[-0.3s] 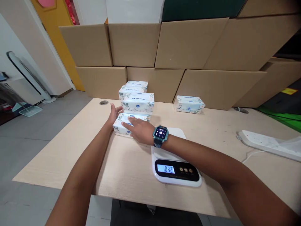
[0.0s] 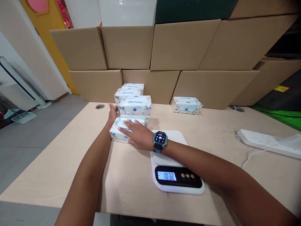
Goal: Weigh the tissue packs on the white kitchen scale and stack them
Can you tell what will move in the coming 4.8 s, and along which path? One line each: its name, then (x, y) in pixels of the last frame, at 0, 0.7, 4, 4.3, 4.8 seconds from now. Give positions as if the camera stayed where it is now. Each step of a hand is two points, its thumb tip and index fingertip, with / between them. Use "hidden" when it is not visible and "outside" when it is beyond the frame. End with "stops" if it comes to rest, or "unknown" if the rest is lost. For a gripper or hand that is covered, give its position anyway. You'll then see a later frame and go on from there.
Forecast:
white floral tissue pack: (187, 105) (187, 105) (184, 90) (232, 56) (179, 143)
white floral tissue pack: (128, 129) (129, 128) (136, 127) stops
right hand: (129, 140)/(119, 128) (132, 139)/(122, 129) (197, 82)/(194, 86) (263, 102)/(285, 64) (206, 145)/(199, 137)

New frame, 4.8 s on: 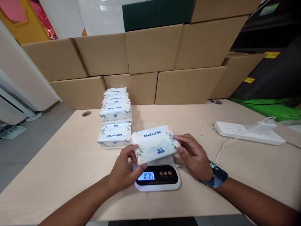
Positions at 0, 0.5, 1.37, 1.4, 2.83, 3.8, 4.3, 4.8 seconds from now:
white floral tissue pack: (154, 145) (153, 143) (156, 141) (156, 141) hidden hidden (122, 127) (117, 129)
left hand: (142, 162)/(137, 144) (135, 156)/(135, 137) (134, 178)/(128, 133) (135, 181)/(128, 133) unknown
right hand: (175, 144)/(171, 137) (168, 153)/(167, 135) (168, 172)/(184, 132) (169, 173)/(184, 132) unknown

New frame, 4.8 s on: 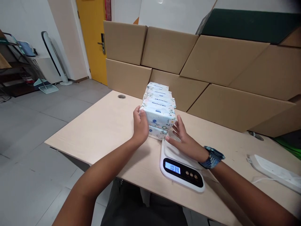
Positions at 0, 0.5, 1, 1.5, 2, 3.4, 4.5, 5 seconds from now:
white floral tissue pack: (159, 116) (156, 109) (156, 109) (156, 109) (156, 109) (189, 124) (199, 141) (199, 141)
left hand: (140, 107)/(139, 106) (129, 102)/(139, 104) (140, 101)/(144, 98) (137, 103)/(144, 99) (137, 103)/(143, 100) (177, 143)/(180, 119) (183, 147)/(192, 128) (179, 140)/(186, 126)
right hand: (165, 136)/(179, 112) (207, 139)/(211, 129) (209, 138)/(204, 136) (206, 140)/(203, 136) (207, 139)/(202, 136) (217, 134)/(213, 126) (229, 139)/(222, 154) (233, 139)/(229, 157)

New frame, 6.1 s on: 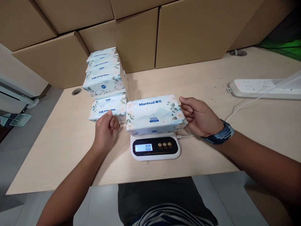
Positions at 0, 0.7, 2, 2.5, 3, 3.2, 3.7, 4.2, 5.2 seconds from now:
white floral tissue pack: (155, 115) (153, 121) (164, 89) (163, 69) (165, 66) (167, 66) stops
white floral tissue pack: (108, 108) (108, 108) (108, 108) (108, 108) (108, 108) (108, 108) (109, 114) (113, 111) (158, 110)
left hand: (113, 107)/(109, 128) (123, 127)/(126, 140) (146, 144)/(148, 125) (142, 139)/(148, 126) (142, 139)/(148, 125) (142, 139)/(148, 126) (77, 110)/(87, 106) (84, 119)/(91, 107) (137, 122)/(140, 110)
right hand: (177, 95)/(193, 112) (185, 105)/(190, 126) (163, 96)/(163, 81) (160, 76)/(155, 65) (162, 74)/(158, 63) (162, 73)/(159, 63) (156, 76)/(155, 69) (114, 114)/(115, 106) (170, 119)/(176, 87)

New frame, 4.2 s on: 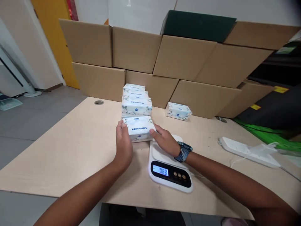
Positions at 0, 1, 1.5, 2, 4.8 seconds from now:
white floral tissue pack: (138, 128) (177, 140) (176, 144) (178, 143) (186, 100)
left hand: (124, 126)/(124, 119) (164, 143)/(161, 135) (155, 139)/(154, 137) (148, 136)/(147, 126) (186, 91)/(179, 92)
right hand: (148, 131)/(143, 124) (190, 150)/(192, 127) (182, 158)/(189, 127) (207, 153)/(197, 126) (186, 101)/(190, 95)

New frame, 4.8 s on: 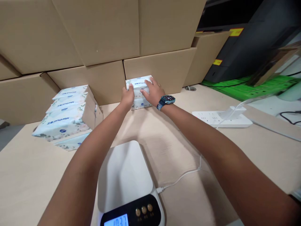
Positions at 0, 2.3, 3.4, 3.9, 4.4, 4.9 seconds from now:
white floral tissue pack: (63, 124) outside (120, 172) (124, 169) (120, 171) (120, 171)
left hand: (133, 78)/(130, 81) outside/(61, 218) (92, 184)/(96, 156) (88, 173)/(96, 158) (73, 178)/(85, 159) (77, 208)/(76, 162)
right hand: (140, 89)/(143, 80) (128, 212)/(115, 162) (143, 164)/(139, 133) (153, 150)/(147, 129) (170, 160)/(163, 132) (163, 161)/(154, 134)

